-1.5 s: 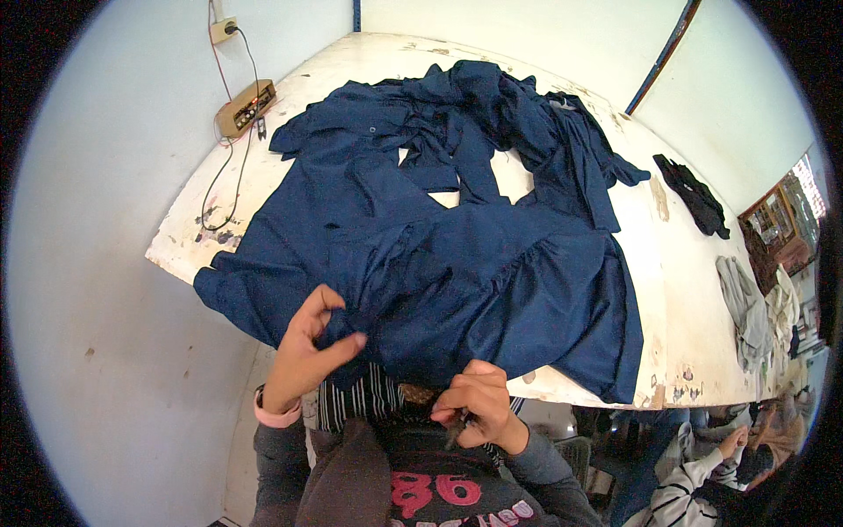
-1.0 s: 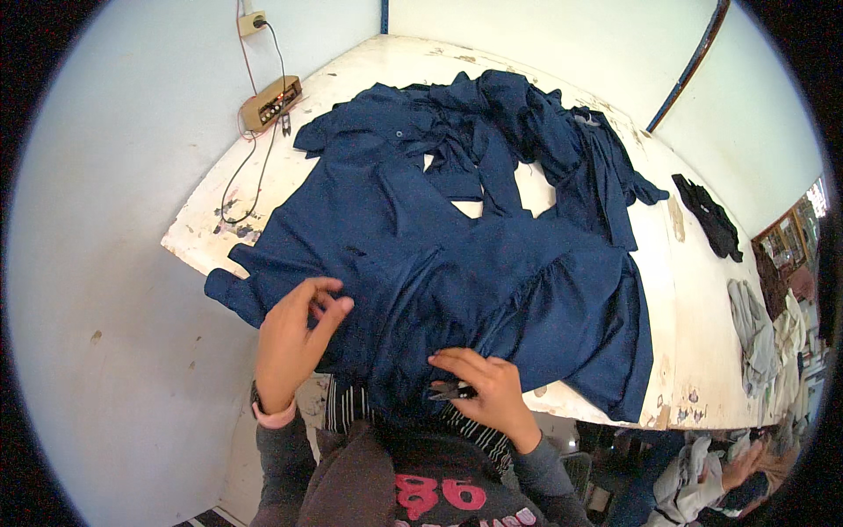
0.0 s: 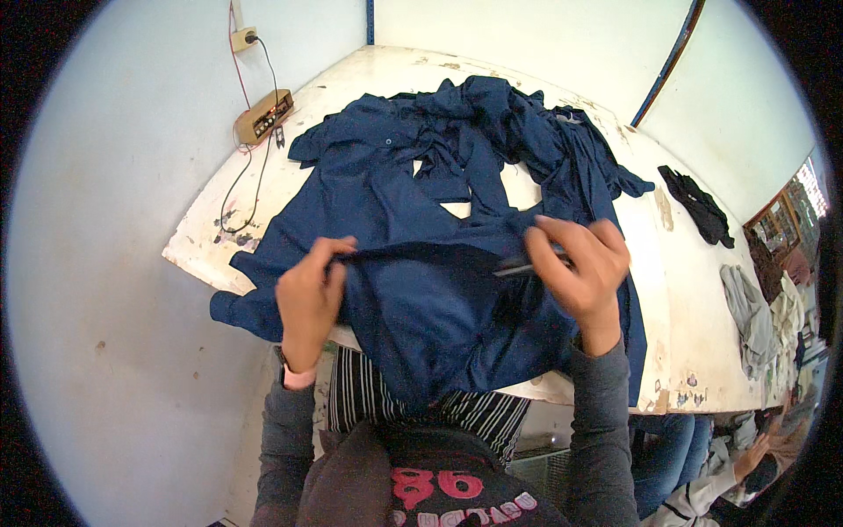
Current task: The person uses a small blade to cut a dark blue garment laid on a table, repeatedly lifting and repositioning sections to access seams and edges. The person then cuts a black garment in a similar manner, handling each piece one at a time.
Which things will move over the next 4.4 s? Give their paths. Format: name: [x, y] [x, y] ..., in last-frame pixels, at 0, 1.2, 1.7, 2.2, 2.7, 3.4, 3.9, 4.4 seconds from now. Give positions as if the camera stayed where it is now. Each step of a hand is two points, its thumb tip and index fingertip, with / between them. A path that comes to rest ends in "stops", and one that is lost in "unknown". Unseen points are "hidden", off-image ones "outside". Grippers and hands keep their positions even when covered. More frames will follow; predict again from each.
small black thread snips: [529, 265] [665, 255] [460, 318] [461, 330] [465, 338] [568, 298] [548, 225] [515, 142]
dark blue garment: [445, 290] [470, 276] [474, 281] [476, 278] [473, 281] [468, 283] [539, 282] [468, 263]
left hand: [337, 267]/[344, 249] [302, 271]/[291, 245] [411, 324]/[372, 261] [417, 326]/[379, 265] [407, 329]/[412, 304] [324, 311]/[333, 301] [436, 419]/[421, 329] [356, 330]/[341, 281]
right hand: [535, 248]/[526, 246] [660, 258]/[677, 240] [448, 327]/[461, 306] [442, 332]/[454, 319] [447, 340]/[456, 330] [539, 301]/[560, 278] [713, 194]/[731, 193] [495, 150]/[491, 144]

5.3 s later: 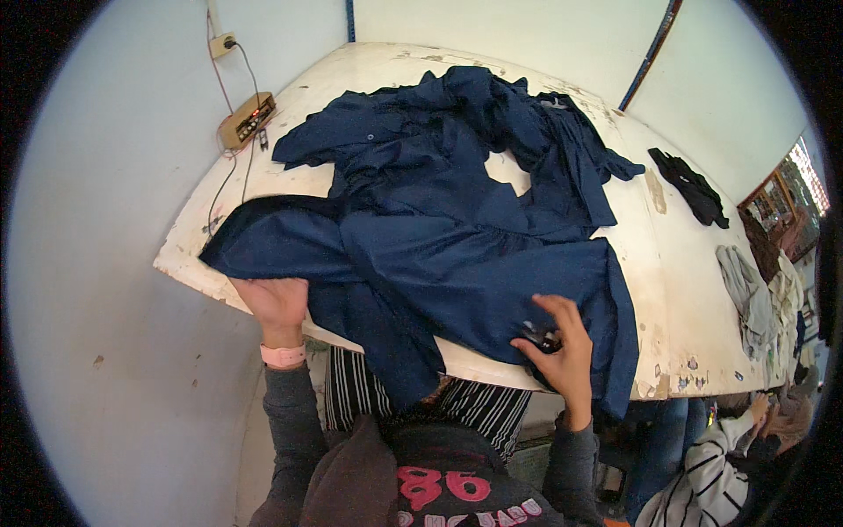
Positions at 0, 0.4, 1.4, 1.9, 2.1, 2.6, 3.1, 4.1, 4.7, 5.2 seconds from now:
small black thread snips: [541, 337] [681, 239] [603, 332] [541, 350] [446, 323] [378, 262] [375, 289] [512, 290] [527, 305] [572, 331]
dark blue garment: [441, 270] [432, 244] [417, 256] [423, 256] [423, 254] [408, 241] [385, 241] [418, 252] [423, 260] [427, 263]
left hand: [235, 256]/[261, 221] [229, 243]/[240, 223] [349, 294]/[346, 281] [346, 273]/[342, 274] [353, 280]/[350, 277] [347, 277]/[340, 277] [349, 278]/[342, 279] [354, 281]/[342, 274] [195, 199]/[197, 195] [341, 292]/[338, 258]
right hand: [529, 335]/[541, 305] [665, 217]/[666, 213] [578, 322]/[595, 331] [513, 349]/[527, 345] [421, 333]/[435, 317] [361, 270]/[371, 264] [360, 291]/[380, 293] [480, 288]/[502, 278] [502, 309]/[524, 270] [554, 322]/[557, 311]

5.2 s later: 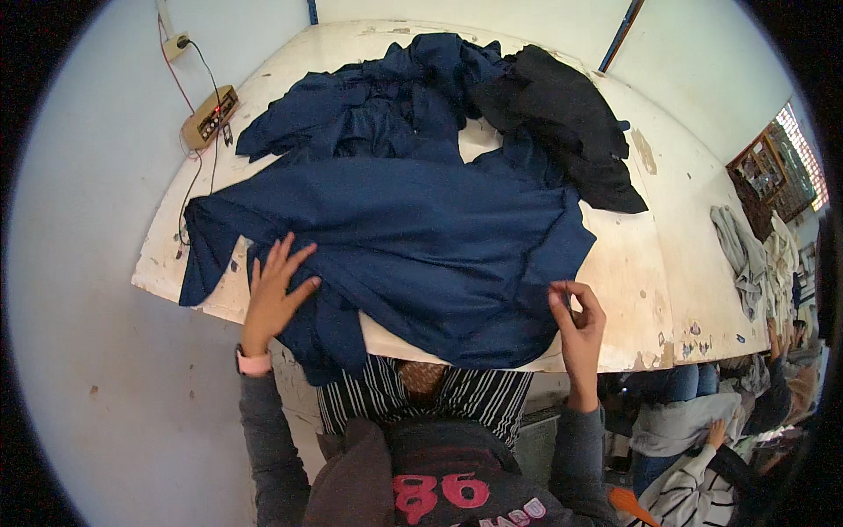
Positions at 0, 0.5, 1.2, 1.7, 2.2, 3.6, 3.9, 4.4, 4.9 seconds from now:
small black thread snips: [570, 306] [540, 378] [598, 337] [506, 301] hidden [465, 174] [398, 377] [443, 386] [442, 360]
dark blue garment: [408, 244] [414, 253] [408, 248] [402, 263] [515, 332] hidden hidden hidden hidden
black garment: [560, 121] [560, 121] [560, 121] [560, 121] [560, 121] [560, 121] [523, 166] [518, 179] [520, 180]
left hand: [320, 284]/[314, 248] [300, 270]/[299, 235] [302, 269]/[299, 234] [352, 295]/[357, 272] [468, 455]/[499, 430] [354, 289]/[348, 266] [310, 298]/[365, 273] [365, 316]/[383, 292] [378, 317]/[413, 289]
right hand: [550, 297]/[553, 285] [534, 388]/[540, 364] [584, 325]/[587, 319] [468, 309]/[483, 265] [582, 400]/[591, 360] [425, 177]/[426, 121] [416, 380]/[372, 357] [444, 396]/[415, 369] [445, 354]/[433, 327]

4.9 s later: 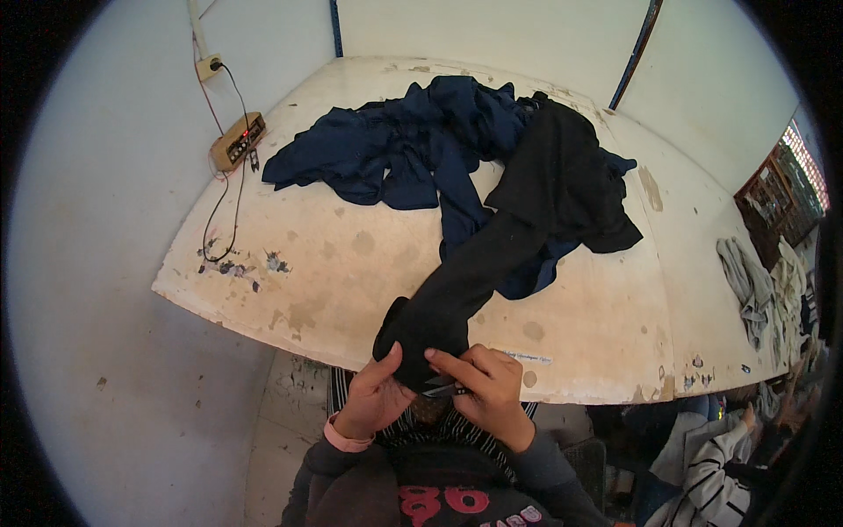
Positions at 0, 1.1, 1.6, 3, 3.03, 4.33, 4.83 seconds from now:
small black thread snips: [445, 386] [459, 371] hidden hidden hidden [466, 360] [456, 361]
left hand: [389, 343]/[423, 320] [406, 357]/[412, 315] [383, 346]/[387, 296] [418, 362]/[404, 324] [423, 361]/[408, 322] [390, 352]/[418, 341] [394, 359]/[417, 339]
right hand: [448, 381]/[438, 355] [451, 377]/[456, 360] [420, 431]/[410, 418] [449, 396]/[429, 377] [445, 395]/[425, 378] [434, 358]/[445, 337] [443, 365]/[455, 350]

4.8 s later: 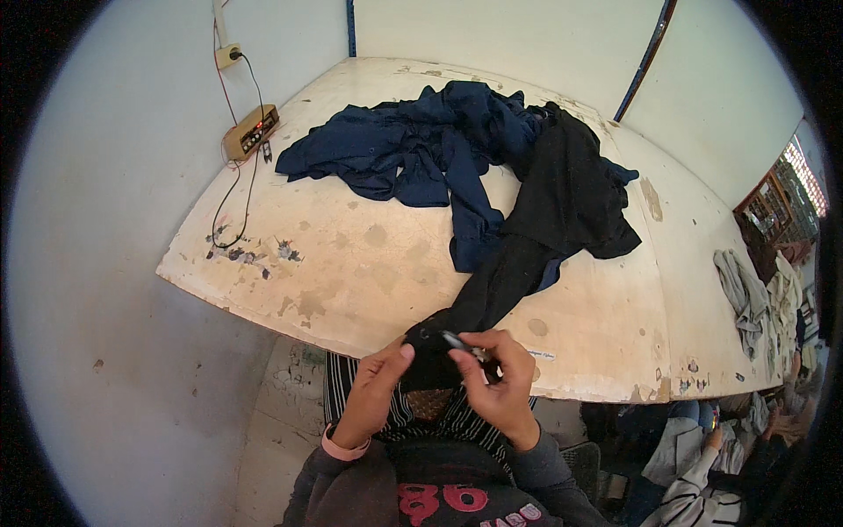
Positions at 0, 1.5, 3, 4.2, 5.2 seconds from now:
small black thread snips: [468, 349] [461, 370] [435, 366] [448, 347] [444, 335]
black garment: [533, 231] [532, 226] [529, 241] [517, 242] [485, 235]
left hand: [406, 346]/[428, 328] [436, 374]/[437, 332] [415, 361]/[402, 362] [413, 362]/[410, 321] [344, 328]/[299, 286]
right hand: [454, 352]/[467, 338] [447, 376]/[441, 355] [438, 376]/[441, 360] [428, 354]/[447, 339] [420, 344]/[422, 327]

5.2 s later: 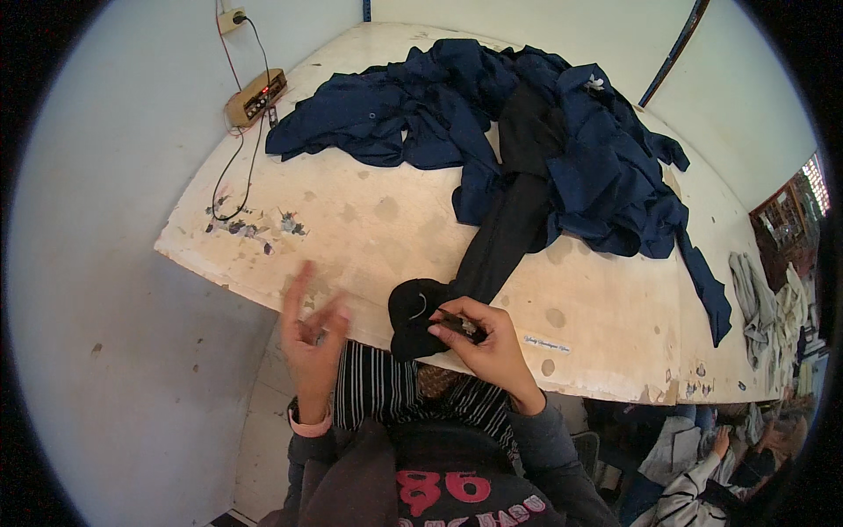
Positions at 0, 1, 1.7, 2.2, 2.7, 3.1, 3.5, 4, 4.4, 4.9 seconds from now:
small black thread snips: [457, 323] [490, 348] [485, 351] [491, 350] [485, 393] [512, 372] [517, 354] [488, 345] [461, 380] [506, 363]
left hand: [349, 312]/[301, 266] [412, 339]/[437, 326] [422, 335]/[444, 336] [427, 334]/[454, 331] [416, 329]/[440, 332] [449, 359]/[456, 332] [431, 348]/[437, 316] [427, 348]/[430, 314] [424, 348]/[431, 329] [417, 339]/[417, 313]
right hand: [431, 332]/[434, 313] [478, 357]/[490, 337] [473, 358]/[482, 336] [472, 352]/[482, 336] [469, 386]/[462, 373] [477, 372]/[480, 364] [473, 353]/[479, 333] [468, 346]/[485, 333] [469, 386]/[462, 366] [468, 356]/[479, 353]

